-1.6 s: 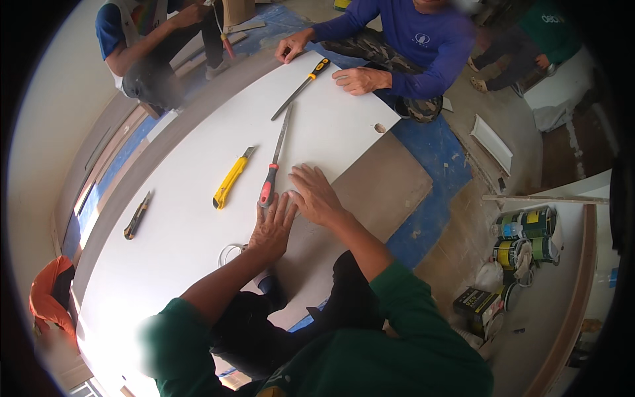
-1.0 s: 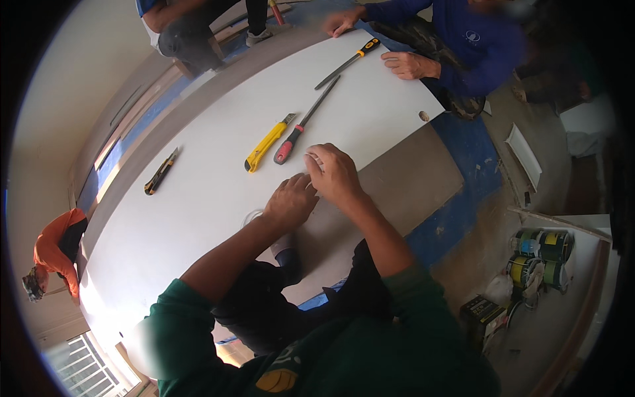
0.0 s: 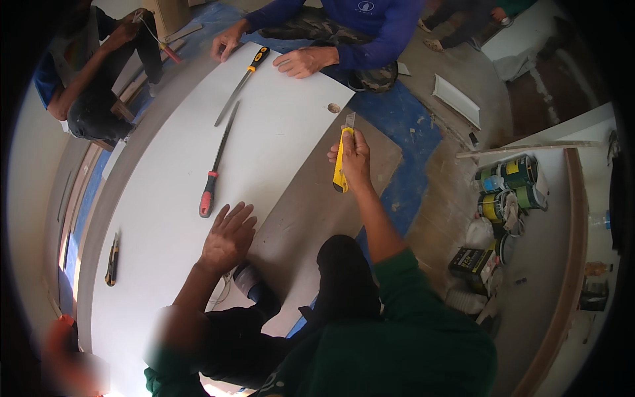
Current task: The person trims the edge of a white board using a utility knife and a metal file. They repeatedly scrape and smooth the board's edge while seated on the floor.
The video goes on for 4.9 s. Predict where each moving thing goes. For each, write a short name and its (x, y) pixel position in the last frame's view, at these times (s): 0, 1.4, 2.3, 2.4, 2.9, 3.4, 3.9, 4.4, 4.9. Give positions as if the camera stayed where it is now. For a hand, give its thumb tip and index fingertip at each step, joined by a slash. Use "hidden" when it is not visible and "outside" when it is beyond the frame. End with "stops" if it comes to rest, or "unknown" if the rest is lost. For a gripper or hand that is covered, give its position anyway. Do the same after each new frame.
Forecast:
yellow utility knife: (343, 156) hidden hidden hidden hidden hidden (274, 284) (353, 141) (357, 135)
left hand: (247, 230)/(250, 215) (169, 242)/(158, 226) stops
right hand: (346, 131)/(339, 131) (320, 148)/(323, 148) (352, 103)/(354, 102) (338, 121)/(341, 120) (267, 224)/(267, 221) (347, 108)/(349, 108) (237, 277)/(236, 273) (349, 102)/(352, 104) (355, 94)/(358, 96)

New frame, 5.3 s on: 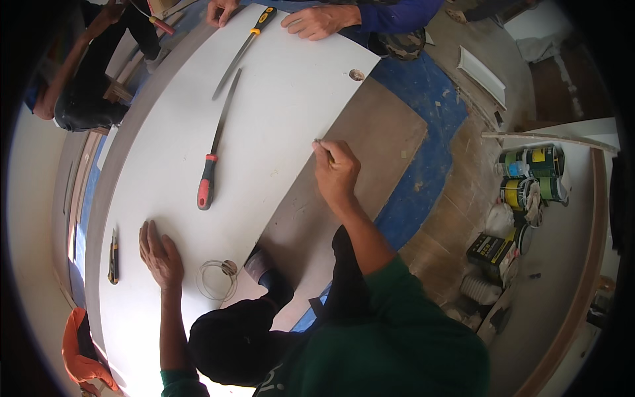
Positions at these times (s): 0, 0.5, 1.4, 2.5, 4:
yellow utility knife: hidden hidden (387, 157) (357, 195) (390, 103)
right hand: (322, 139)/(325, 140) (382, 59)/(385, 59) (345, 112)/(345, 112) (314, 156)/(315, 155) (386, 61)/(390, 63)

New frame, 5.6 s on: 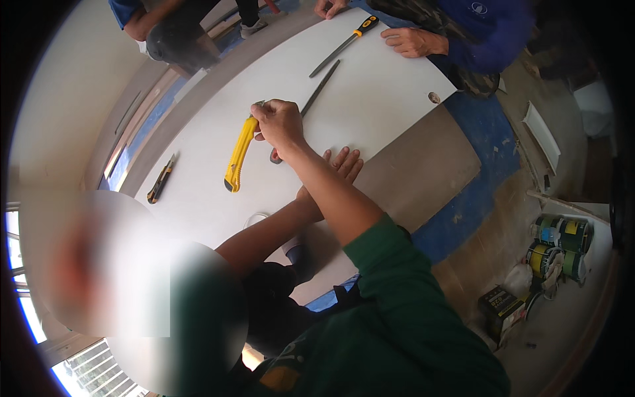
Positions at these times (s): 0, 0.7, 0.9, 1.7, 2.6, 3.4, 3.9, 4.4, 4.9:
metal file with red and black handle: (305, 109) (312, 115) (370, 148) (360, 171) (354, 190) (342, 223) (347, 198) (334, 207) (330, 199)
left hand: (354, 195)/(360, 159) (329, 243)/(342, 226) (325, 250)/(336, 233) (298, 145)/(294, 124) (299, 144)/(295, 126) (298, 146)/(296, 128) (291, 144)/(295, 129) (290, 144)/(296, 130) (282, 135)/(292, 126)
right hand: (258, 105)/(259, 115) (302, 120)/(310, 119) (361, 163)/(359, 163) (362, 198)/(370, 202) (357, 215)/(367, 219) (349, 228)/(359, 232) (353, 216)/(363, 218) (342, 220)/(352, 225) (337, 213)/(347, 216)

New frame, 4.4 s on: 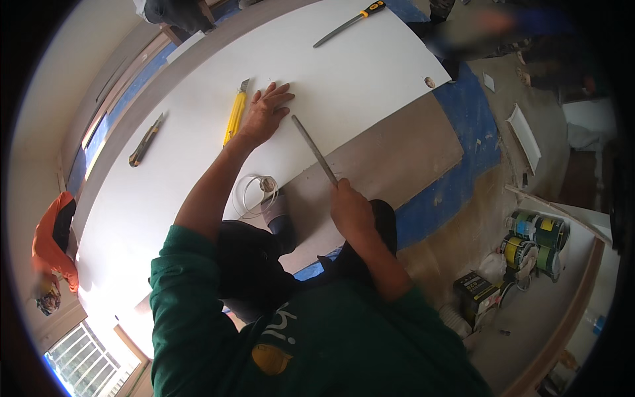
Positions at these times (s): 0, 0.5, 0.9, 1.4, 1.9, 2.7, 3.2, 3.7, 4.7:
metal file with red and black handle: (328, 173) (326, 164) (371, 140) (443, 137) (421, 198) (358, 180) (361, 176) (366, 137) (374, 146)
left hand: (284, 110)/(292, 96) (278, 100)/(288, 92) (280, 102)/(290, 90) (316, 149)/(310, 112) (385, 189)/(388, 174) (297, 108)/(290, 94) (296, 107)/(290, 92) (296, 107)/(292, 92) (298, 105)/(295, 91)
right hand: (332, 189)/(341, 194) (328, 182)/(337, 186) (356, 166)/(362, 172) (430, 143)/(421, 150) (413, 206)/(399, 213) (363, 184)/(370, 191) (368, 185)/(375, 191) (365, 163)/(372, 170) (372, 163)/(379, 171)

